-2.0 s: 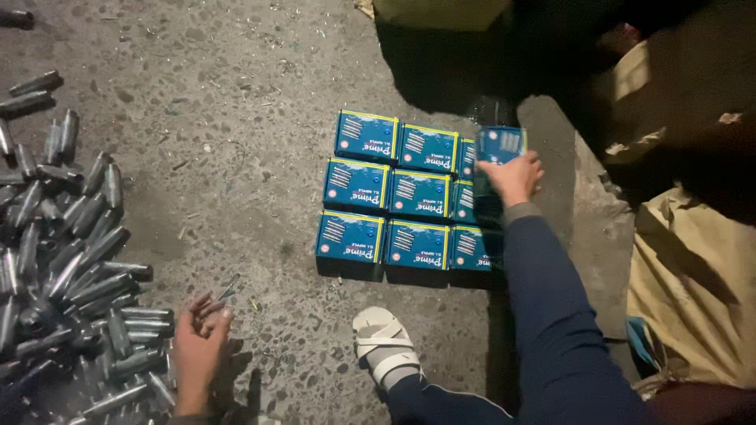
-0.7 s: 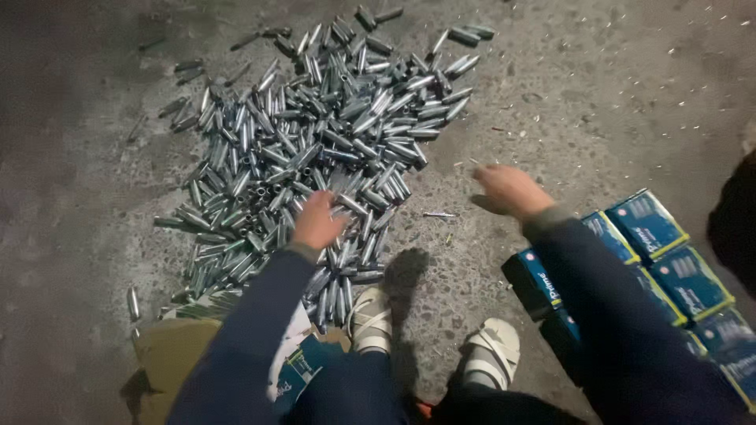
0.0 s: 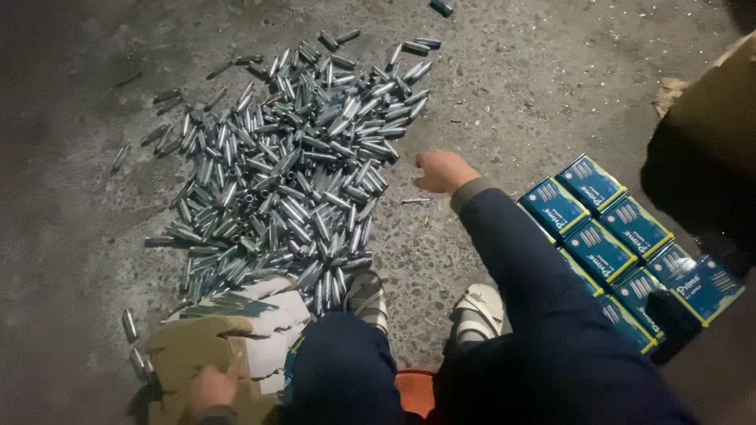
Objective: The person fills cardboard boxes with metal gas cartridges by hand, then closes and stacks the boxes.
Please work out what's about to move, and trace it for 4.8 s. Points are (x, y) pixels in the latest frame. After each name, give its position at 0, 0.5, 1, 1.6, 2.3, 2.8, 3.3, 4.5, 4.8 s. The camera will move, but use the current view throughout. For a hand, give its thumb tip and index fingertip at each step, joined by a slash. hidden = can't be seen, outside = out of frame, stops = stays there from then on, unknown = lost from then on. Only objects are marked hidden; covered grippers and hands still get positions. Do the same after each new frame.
folding blue cardboard box: (203, 366) (224, 196) (429, 116) (449, 149) (420, 153) (418, 161) (434, 167) (460, 172) (460, 180)
left hand: (238, 357)/(221, 384) (232, 225)/(222, 229) (396, 158)/(387, 181) (421, 170)/(433, 185) (391, 162)/(402, 168) (405, 172)/(403, 174) (411, 215)/(431, 220) (435, 183)/(435, 130) (449, 207)/(430, 157)
right hand: (415, 184)/(419, 166) (403, 189)/(413, 175) (453, 127)/(450, 125) (471, 139)/(455, 137) (451, 183)/(441, 187) (442, 196)/(456, 201) (456, 178)/(456, 193) (451, 209)/(466, 217) (466, 210)/(470, 220)

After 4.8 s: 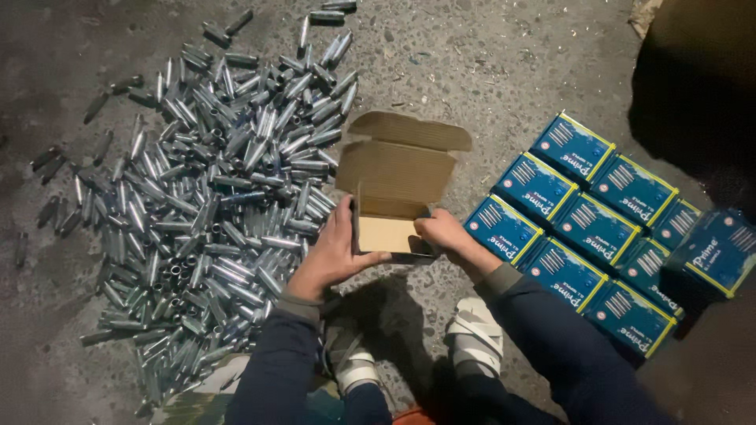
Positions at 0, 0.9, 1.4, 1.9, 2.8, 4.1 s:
folding blue cardboard box: (393, 213) (376, 227) (376, 224) (375, 196) (395, 209) (407, 212)
left hand: (387, 257)/(349, 192) (356, 237)/(351, 234) (368, 229)/(359, 231) (370, 234)/(338, 193) (391, 259)/(326, 190) (317, 256)/(306, 256)
right hand: (415, 230)/(423, 238) (410, 224)/(421, 215) (406, 223)/(421, 200) (396, 205)/(409, 182) (397, 210)/(407, 159) (411, 209)/(404, 195)

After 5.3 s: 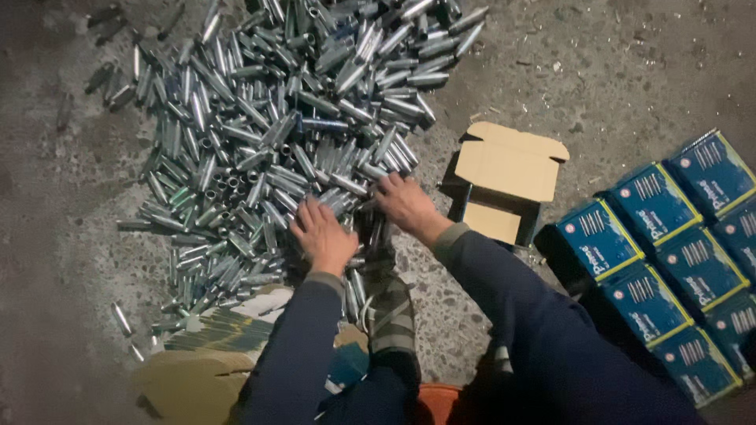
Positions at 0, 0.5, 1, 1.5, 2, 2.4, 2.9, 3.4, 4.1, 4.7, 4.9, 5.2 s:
bunch of metal cartridges: hidden hidden (330, 199) (311, 196) (349, 196) (458, 207) stops
bunch of metal cartridges: hidden hidden hidden (372, 224) (411, 213) (506, 196) (501, 195) (495, 206) (501, 201) (507, 204) (503, 204) (490, 209)
left hand: (345, 236)/(323, 212) (354, 230)/(332, 202) (351, 217)/(327, 203) (332, 203)/(306, 192) (369, 212)/(346, 202) (477, 222)/(450, 209) (484, 223)/(456, 211) (478, 223)/(456, 216) (474, 223)/(460, 215) (470, 221)/(455, 216) stops
right hand: (378, 212)/(377, 206) (390, 208)/(388, 201) (384, 236)/(370, 226) (383, 232)/(368, 222) (418, 240)/(422, 220) (495, 210)/(504, 208) (488, 215)/(499, 202) (494, 224)/(505, 215) (491, 215)/(506, 205) (498, 212)/(515, 208) stops

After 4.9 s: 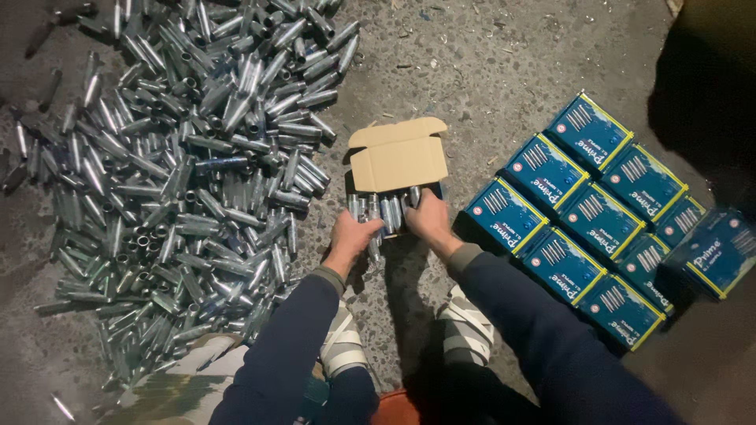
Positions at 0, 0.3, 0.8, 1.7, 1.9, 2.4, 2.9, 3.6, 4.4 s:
left hand: (379, 226)/(362, 224) (379, 224)/(364, 221) (390, 210)/(378, 213) (388, 219)/(375, 220) (387, 220)/(376, 219) (390, 221)/(377, 221) (392, 221)/(376, 224) stops
right hand: (409, 207)/(421, 199) (413, 208)/(421, 203) (386, 221)/(390, 180) (418, 205)/(434, 192) (425, 198)/(437, 188) (424, 200)/(449, 180) (425, 196)/(446, 182) (433, 198)/(440, 191) (443, 202)/(444, 189)

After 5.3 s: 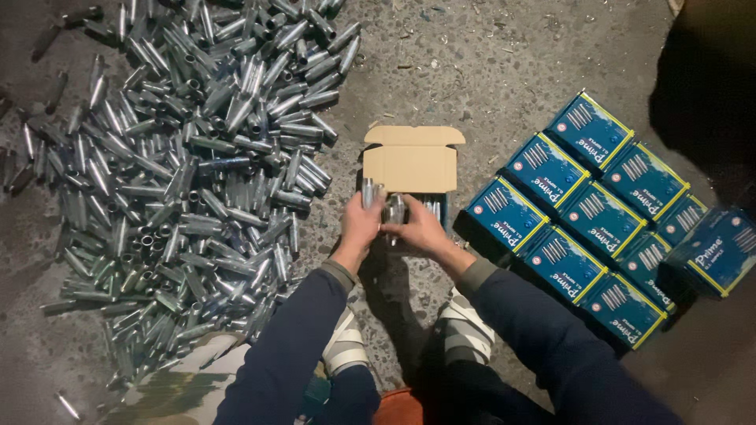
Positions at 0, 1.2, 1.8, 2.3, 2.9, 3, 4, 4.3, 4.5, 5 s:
bunch of metal cartridges: (372, 198) (361, 204) (367, 203) (421, 203) (416, 208) (412, 213) (404, 215) stops
few metal cartridges: hidden hidden hidden hidden hidden hidden (285, 219) (294, 223) (293, 217) (426, 199)
left hand: (383, 186)/(376, 205) (374, 200)/(369, 209) (378, 201)/(376, 210) (410, 233)/(413, 225) (372, 218)/(372, 213) (370, 215)/(370, 212) (289, 226)/(274, 223) (295, 230)/(287, 227) (297, 229)/(294, 233) (415, 248)/(416, 222)
right hand: (378, 231)/(394, 204) (399, 216)/(405, 214) (395, 218)/(407, 216) (401, 204)/(418, 201) (415, 216)/(423, 211) (410, 218)/(420, 212) (422, 201)/(436, 202) (438, 197)/(447, 196) (433, 193)/(438, 189) (413, 200)/(419, 212)

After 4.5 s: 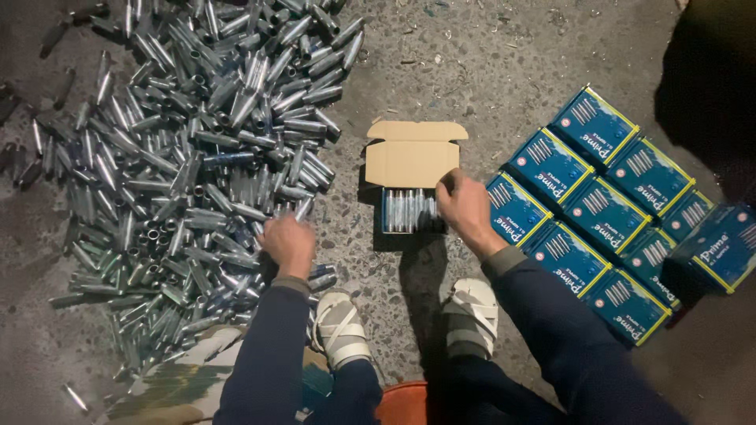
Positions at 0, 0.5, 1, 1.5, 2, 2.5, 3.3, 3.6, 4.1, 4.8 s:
folding blue cardboard box: (412, 187) (412, 187) (412, 187) (412, 186) (412, 186) (412, 186) (403, 196) (388, 196) (396, 214) (391, 201)
bunch of metal cartridges: (409, 209) (409, 209) (409, 209) (409, 209) (409, 209) (409, 209) hidden hidden (393, 205) hidden
few metal cartridges: (297, 211) (429, 194) (430, 203) (432, 207) (432, 209) (432, 209) hidden hidden hidden hidden
left hand: (301, 223)/(297, 227) (418, 242)/(419, 217) (401, 233)/(385, 207) (395, 239)/(376, 204) (394, 238)/(379, 207) (393, 238)/(380, 243) (354, 236)/(348, 234) (403, 227)/(371, 220) (388, 243)/(366, 214) (369, 202)/(369, 222)
right hand: (437, 187)/(442, 184) (416, 195)/(422, 207) (429, 207)/(444, 221) (433, 216)/(453, 213) (432, 234)/(450, 216) (474, 140)/(480, 154) (387, 221)/(384, 172) (406, 178)/(444, 166) (403, 219)/(440, 238) (417, 185)/(419, 190)

